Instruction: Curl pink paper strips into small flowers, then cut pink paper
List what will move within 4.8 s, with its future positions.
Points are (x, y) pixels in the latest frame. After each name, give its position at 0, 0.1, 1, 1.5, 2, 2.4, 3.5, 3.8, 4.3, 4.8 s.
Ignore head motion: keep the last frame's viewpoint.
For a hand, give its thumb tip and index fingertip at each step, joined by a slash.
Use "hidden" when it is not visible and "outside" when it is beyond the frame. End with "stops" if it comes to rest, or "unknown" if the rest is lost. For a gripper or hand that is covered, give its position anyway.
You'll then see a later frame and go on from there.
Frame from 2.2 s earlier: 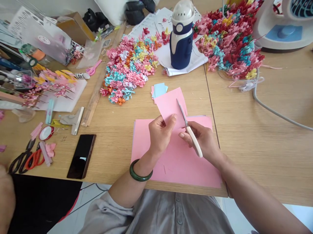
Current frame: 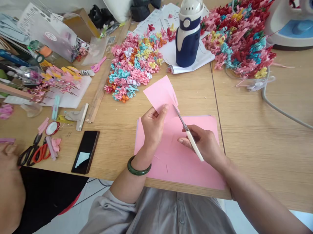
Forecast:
small pink paper square: (161, 96) (162, 97) (169, 101) (176, 105) (176, 105) (165, 100) (160, 98) (160, 98) (165, 101) (166, 101)
white-handled scissors: (188, 133) (189, 133) (191, 131) (193, 129) (192, 129) (190, 132) (188, 134) (188, 133) (189, 132) (190, 131)
left hand: (168, 104)/(169, 108) (169, 104)/(169, 111) (178, 109)/(174, 116) (183, 113)/(175, 125) (177, 109)/(170, 121) (164, 102)/(162, 115) (159, 101)/(159, 113) (160, 101)/(157, 117) (166, 103)/(162, 119) (167, 104)/(163, 119)

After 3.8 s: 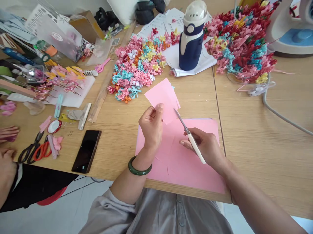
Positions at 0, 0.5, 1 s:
small pink paper square: (163, 100) (167, 103) (169, 103)
left hand: (163, 103)/(159, 118) (168, 105)/(164, 120) (170, 106)/(165, 120)

